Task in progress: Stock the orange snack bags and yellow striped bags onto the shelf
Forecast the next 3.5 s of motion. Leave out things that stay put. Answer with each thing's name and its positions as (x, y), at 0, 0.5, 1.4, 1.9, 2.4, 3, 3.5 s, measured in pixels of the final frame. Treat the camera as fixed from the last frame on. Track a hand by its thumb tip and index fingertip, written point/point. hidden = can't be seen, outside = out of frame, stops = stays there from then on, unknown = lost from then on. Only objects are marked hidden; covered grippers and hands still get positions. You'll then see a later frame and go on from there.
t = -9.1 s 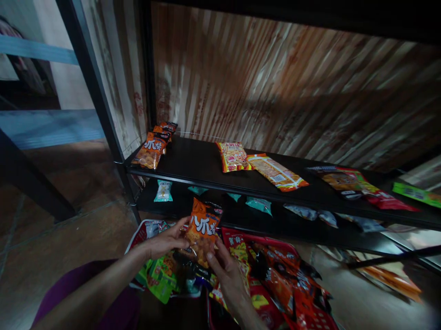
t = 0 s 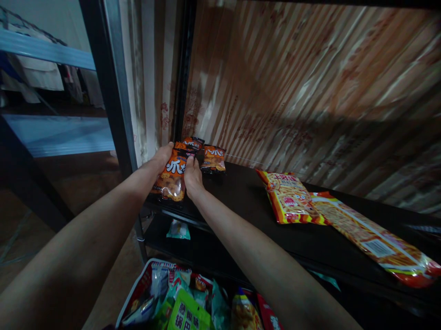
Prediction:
orange snack bag: (172, 176) (172, 176) (175, 178) (179, 173) stops

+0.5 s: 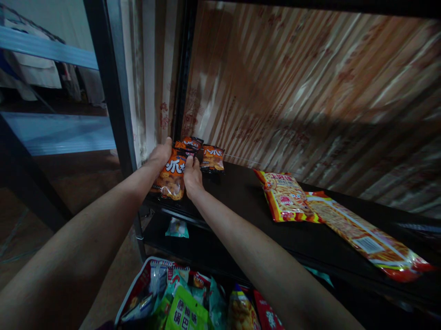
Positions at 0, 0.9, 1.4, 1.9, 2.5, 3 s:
orange snack bag: (172, 175) (175, 177) (179, 172) stops
left hand: (171, 137)/(171, 150) (172, 149)/(168, 154) (177, 152)/(171, 157) stops

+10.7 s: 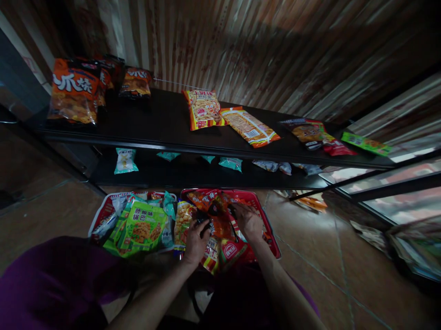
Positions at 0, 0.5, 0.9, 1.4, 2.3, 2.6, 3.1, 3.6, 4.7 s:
orange snack bag: (216, 224) (215, 225) (214, 224) (181, 203) (173, 196) (171, 196) (169, 198) (166, 200) (176, 203)
left hand: (207, 230)/(210, 220) (201, 229)/(204, 222) (205, 229)/(200, 220) (171, 192)/(169, 189) (152, 177)/(153, 181) (153, 174)/(152, 180) (149, 174)/(151, 178) (161, 186)/(162, 186) (170, 195)/(172, 194)
right hand: (237, 211)/(231, 205) (224, 219)/(220, 215) (221, 213)/(219, 208) unknown

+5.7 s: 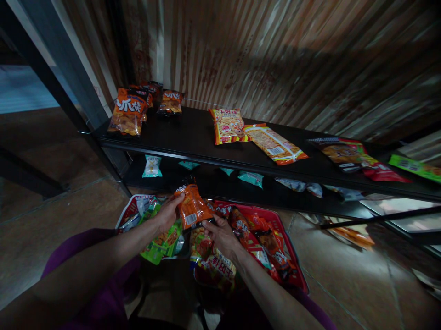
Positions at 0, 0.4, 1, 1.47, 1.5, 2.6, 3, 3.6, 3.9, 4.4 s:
orange snack bag: (192, 204) (193, 203) (190, 208) (189, 210) (189, 210) (188, 205) (190, 209) (204, 210) (200, 212) (190, 209)
left hand: (187, 194)/(189, 193) (184, 190)/(190, 194) (183, 188)/(187, 193) (183, 191)/(184, 194) (183, 191)/(185, 194) (177, 187)/(179, 186) (177, 188)/(182, 190) (186, 194)/(186, 188) (182, 190)/(181, 191) (178, 186)/(175, 186)
right hand: (203, 222)/(203, 218) (204, 223)/(203, 216) (200, 227)/(198, 220) (199, 227)/(198, 222) (199, 227)/(197, 222) (197, 236)/(197, 213) (190, 245)/(195, 213) (215, 218)/(202, 212) (215, 217)/(197, 218) (208, 220)/(202, 222)

